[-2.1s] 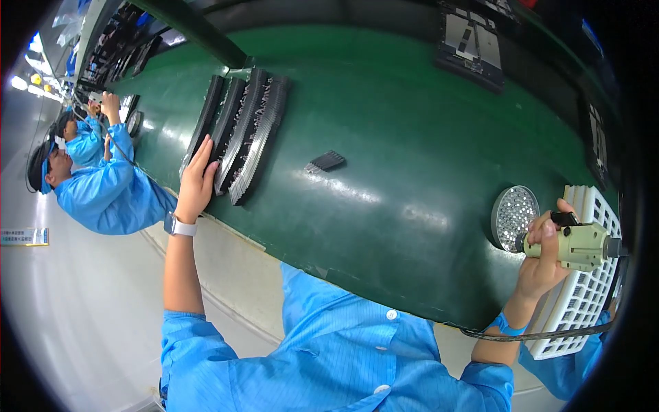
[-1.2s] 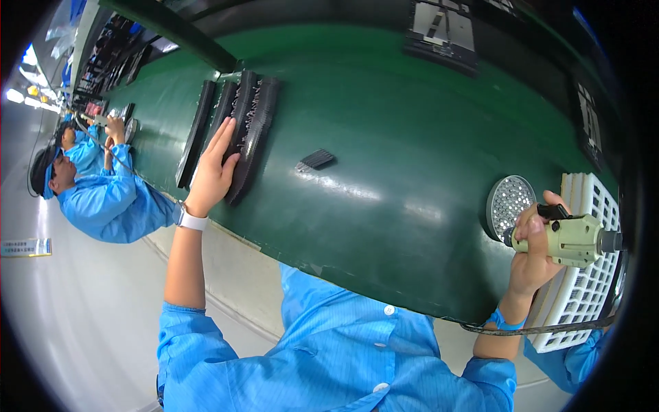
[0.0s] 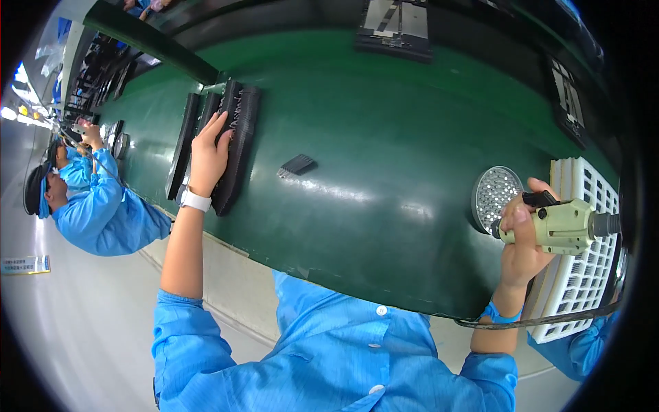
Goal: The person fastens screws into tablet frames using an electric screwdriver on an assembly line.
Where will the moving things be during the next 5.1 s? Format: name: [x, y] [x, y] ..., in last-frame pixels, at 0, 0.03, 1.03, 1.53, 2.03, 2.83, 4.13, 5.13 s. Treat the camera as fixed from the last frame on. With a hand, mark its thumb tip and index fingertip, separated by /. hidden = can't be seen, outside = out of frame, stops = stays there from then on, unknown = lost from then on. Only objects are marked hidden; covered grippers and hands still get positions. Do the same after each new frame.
left hand: [231, 130]/[224, 110] [231, 130]/[225, 111] [235, 92]/[240, 74] [259, 89]/[265, 67] [262, 107]/[259, 85] [246, 174]/[237, 142] [240, 212]/[220, 175] [262, 96]/[250, 81]

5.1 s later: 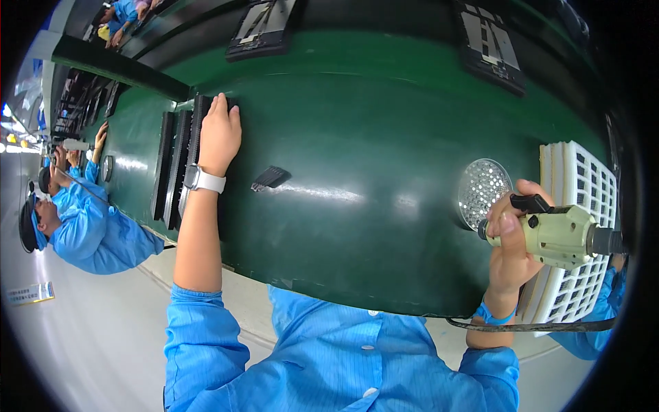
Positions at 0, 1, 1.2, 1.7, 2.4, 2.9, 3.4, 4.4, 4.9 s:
pale green electric screwdriver: [556, 236] [557, 217] [569, 221] [574, 216] [567, 204] [557, 170] [552, 175] [569, 186] [566, 205]
black tablet frame with silver panels: [263, 26] [263, 26] [256, 18] [261, 60] [378, 189] [384, 199] [384, 193] stops
left hand: [233, 107]/[221, 93] [234, 40]/[209, 46] [242, 43]/[231, 53] [254, 105]/[265, 92] [333, 251]/[313, 205] [354, 155]/[354, 134] [362, 174]/[369, 162] [282, 175]/[281, 165] [278, 172]/[270, 172]
right hand: [501, 214]/[520, 181] [509, 195]/[530, 169] [526, 191]/[542, 166] [535, 192]/[549, 168] [521, 190]/[532, 155] [519, 154]/[512, 141] [510, 159]/[510, 147] [537, 168]/[535, 148] [525, 178]/[534, 161]

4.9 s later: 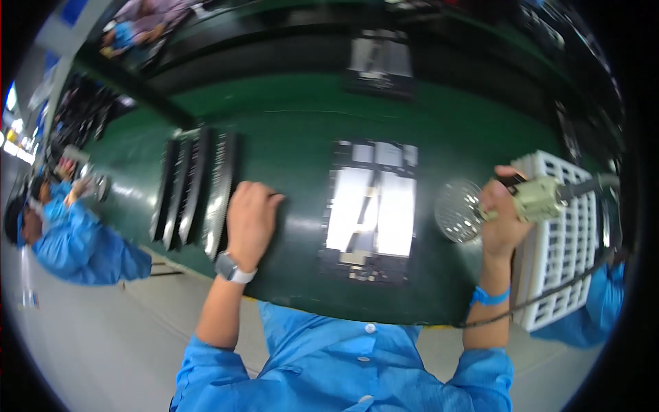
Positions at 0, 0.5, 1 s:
left hand: [278, 199]/[272, 198] [385, 152]/[382, 143] [409, 148]/[403, 142]
right hand: [495, 184]/[502, 169] [482, 183]/[501, 168] [481, 182]/[499, 166]

